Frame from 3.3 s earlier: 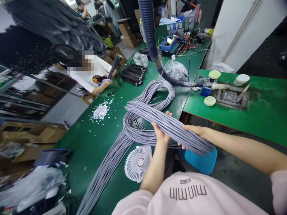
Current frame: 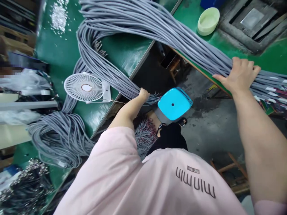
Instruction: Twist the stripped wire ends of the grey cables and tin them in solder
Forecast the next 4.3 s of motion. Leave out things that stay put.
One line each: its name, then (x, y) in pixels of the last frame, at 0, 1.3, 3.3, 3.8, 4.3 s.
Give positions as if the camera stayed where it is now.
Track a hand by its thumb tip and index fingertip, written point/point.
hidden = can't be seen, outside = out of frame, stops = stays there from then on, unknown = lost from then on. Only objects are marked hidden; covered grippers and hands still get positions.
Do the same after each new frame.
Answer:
bundle of long grey cables: (152, 27) (141, 21) (141, 25) stops
left hand: (156, 91)/(153, 92) (92, 36)/(79, 32) (106, 42)/(91, 34) (152, 37)/(163, 36) (161, 62)/(174, 49)

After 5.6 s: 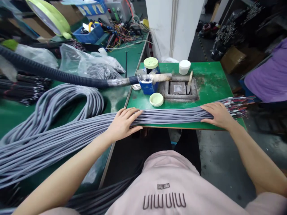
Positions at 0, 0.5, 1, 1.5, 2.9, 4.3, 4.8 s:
bundle of long grey cables: (90, 130) (101, 128) (104, 127) (116, 122) (99, 126) (109, 120) (93, 127)
left hand: (141, 126)/(142, 111) (149, 121)/(150, 109) (147, 123)/(150, 120) (147, 124)/(154, 118) (150, 124)/(155, 115) (111, 127)/(104, 110) unknown
right hand: (201, 120)/(200, 107) (207, 109)/(205, 102) (191, 116)/(188, 111) (182, 114)/(182, 110) (201, 116)/(200, 114) unknown

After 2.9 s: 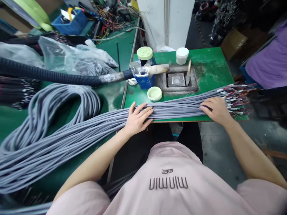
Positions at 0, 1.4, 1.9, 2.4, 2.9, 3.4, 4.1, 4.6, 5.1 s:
bundle of long grey cables: (99, 125) (114, 116) (99, 124) (105, 121) (103, 122) (102, 125) stops
single grey cable with stripped wires: hidden hidden hidden hidden hidden (150, 124) (144, 130) (144, 137) (135, 139)
left hand: (150, 119)/(155, 110) (111, 125)/(102, 108) unknown

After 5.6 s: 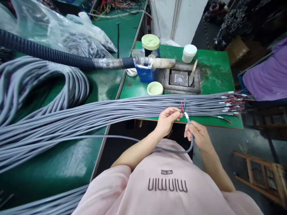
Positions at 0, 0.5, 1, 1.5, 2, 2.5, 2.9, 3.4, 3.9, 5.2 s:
single grey cable with stripped wires: (128, 138) (129, 138) (131, 138) (132, 135) (126, 134) (116, 135) (124, 135) (124, 134) (134, 134) (118, 134)
left hand: (181, 113)/(180, 112) (182, 109)/(181, 107) (186, 115)/(185, 115) (191, 118)/(187, 120) (178, 107)/(176, 109) (166, 107)/(165, 107) (167, 111)/(166, 110) (166, 111)/(166, 110) (166, 110)/(166, 110) (172, 111)/(172, 102)
right hand: (189, 125)/(187, 132) (184, 124)/(187, 131) (187, 121)/(183, 123) (193, 114)/(189, 115) (182, 108)/(179, 110) (160, 84)/(167, 90) (157, 84)/(160, 86) (165, 78)/(169, 79) (186, 76)/(190, 77) (172, 102)/(172, 105)

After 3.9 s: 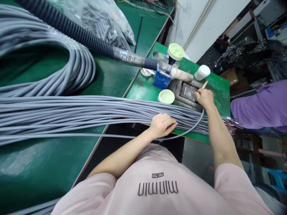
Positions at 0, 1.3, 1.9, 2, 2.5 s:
single grey cable with stripped wires: (128, 137) (126, 142) (132, 149) (133, 150) (134, 148)
left hand: (176, 124)/(176, 123) (187, 129)/(186, 119) (195, 132)/(197, 128) (193, 130)/(194, 121) (196, 136)/(193, 137)
right hand: (196, 93)/(198, 94) (190, 120)/(187, 123) (198, 131)/(192, 134) (198, 132)/(192, 134) (200, 130)/(198, 129)

